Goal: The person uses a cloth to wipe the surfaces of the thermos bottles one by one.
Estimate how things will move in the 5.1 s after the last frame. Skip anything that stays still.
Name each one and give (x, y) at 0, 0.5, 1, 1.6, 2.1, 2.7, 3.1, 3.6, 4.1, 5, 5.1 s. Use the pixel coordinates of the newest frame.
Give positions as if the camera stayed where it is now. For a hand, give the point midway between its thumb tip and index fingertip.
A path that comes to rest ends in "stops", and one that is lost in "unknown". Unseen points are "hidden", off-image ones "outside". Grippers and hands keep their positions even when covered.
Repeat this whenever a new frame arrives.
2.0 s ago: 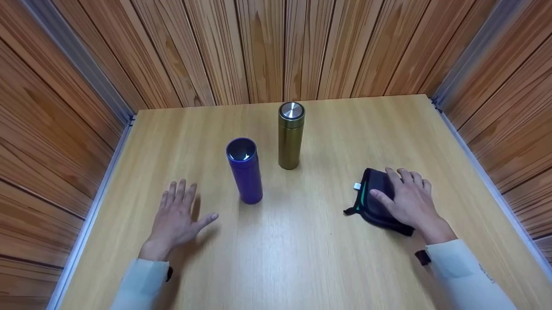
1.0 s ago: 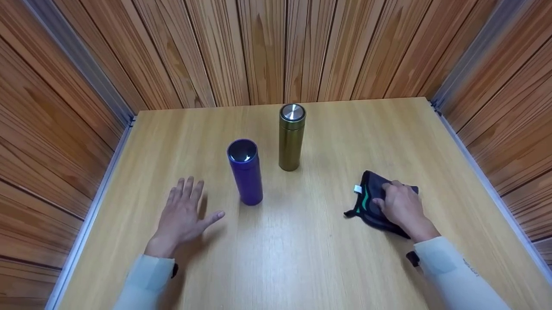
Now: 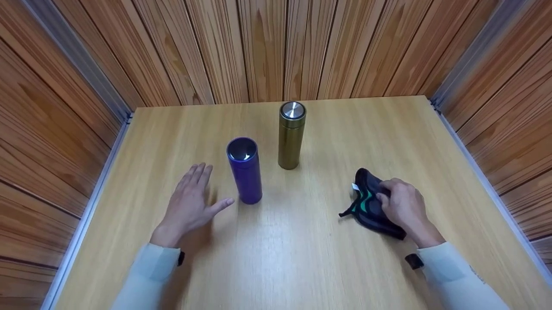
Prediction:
purple thermos bottle: (246, 172) (246, 172) (246, 172) (248, 172) (251, 174) (263, 179) (268, 182) (273, 185) stops
dark gray and green cloth: (374, 203) (368, 205) (362, 204) (358, 203) (356, 203) (354, 203) (350, 202) (338, 199) (314, 196) (286, 194) (286, 194)
left hand: (225, 183) (230, 174) (238, 160) (250, 151) (258, 155) (271, 159) (277, 163) (283, 167) stops
right hand: (384, 190) (377, 190) (371, 190) (368, 190) (367, 190) (364, 189) (361, 189) (348, 187) (325, 186) (292, 176) (292, 175)

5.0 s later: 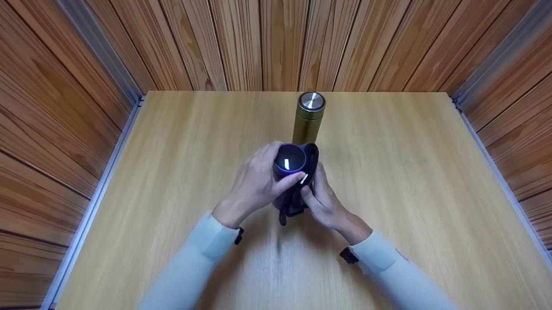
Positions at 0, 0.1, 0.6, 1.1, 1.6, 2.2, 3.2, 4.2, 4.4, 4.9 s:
dark gray and green cloth: (301, 188) (301, 188) (306, 183) (299, 190) (300, 187) (295, 195) (295, 202) (295, 208) (295, 197) (299, 206)
right hand: (308, 170) (308, 169) (316, 161) (309, 173) (312, 165) (304, 180) (299, 189) (300, 187) (301, 183) (300, 191)

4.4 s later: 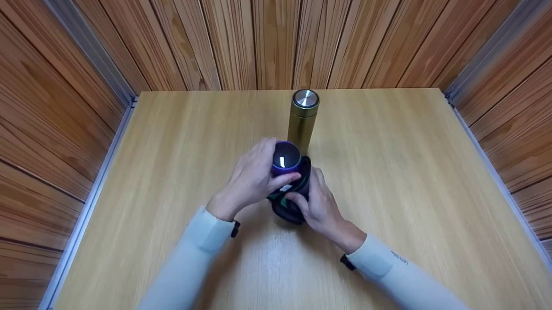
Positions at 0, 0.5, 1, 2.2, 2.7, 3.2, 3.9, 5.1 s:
dark gray and green cloth: (291, 195) (296, 204) (300, 184) (302, 176) (304, 174) (303, 177) (304, 182) (304, 187)
right hand: (296, 180) (297, 189) (304, 166) (307, 148) (296, 151) (300, 148) (295, 162) (297, 170)

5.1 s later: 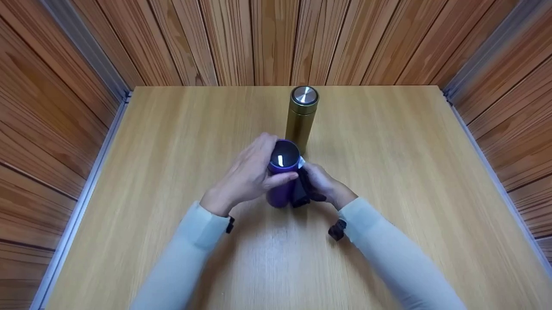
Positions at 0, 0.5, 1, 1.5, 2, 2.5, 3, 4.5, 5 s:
purple thermos bottle: (282, 173) (282, 174) (288, 172) (292, 169) (293, 168) stops
dark gray and green cloth: (302, 185) (304, 195) (296, 200) (299, 195) (299, 190) (298, 194) (302, 186) (302, 188) (296, 200)
right hand: (295, 168) (300, 172) (307, 179) (300, 184) (298, 176) (299, 180) (299, 172) (298, 178) (297, 185)

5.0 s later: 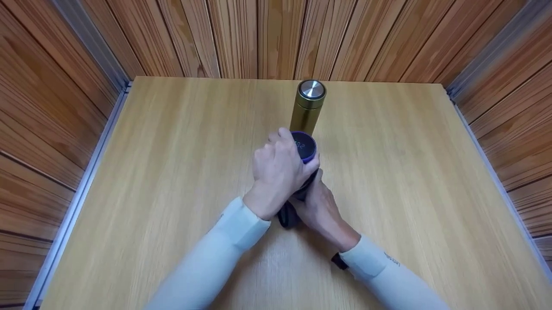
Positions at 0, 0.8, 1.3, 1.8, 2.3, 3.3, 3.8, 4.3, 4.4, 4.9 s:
purple thermos bottle: (301, 161) (301, 160) (301, 160) (300, 162) (299, 162) (296, 167) (296, 185) (293, 171) (292, 168) (292, 195)
dark gray and green cloth: (299, 195) (303, 187) (298, 196) (305, 194) (317, 181) (324, 152) (310, 154) (311, 154) (312, 153) (301, 158)
left hand: (304, 148) (304, 149) (303, 149) (305, 150) (308, 150) (305, 151) (301, 152) (303, 156) (305, 157) (296, 158)
right hand: (300, 181) (301, 176) (299, 182) (306, 185) (316, 172) (318, 141) (296, 137) (300, 128) (304, 126) (296, 142)

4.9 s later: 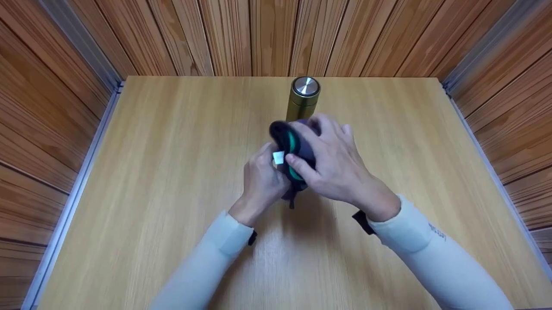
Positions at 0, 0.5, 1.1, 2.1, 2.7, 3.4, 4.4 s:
purple thermos bottle: (287, 195) (290, 190) (286, 174) hidden (289, 192) (284, 163) (263, 151)
dark gray and green cloth: (295, 158) (298, 154) (300, 157) (293, 162) (298, 152) (307, 153) (318, 169)
right hand: (290, 141) (285, 127) (302, 131) (276, 133) (293, 119) (315, 137) (327, 147)

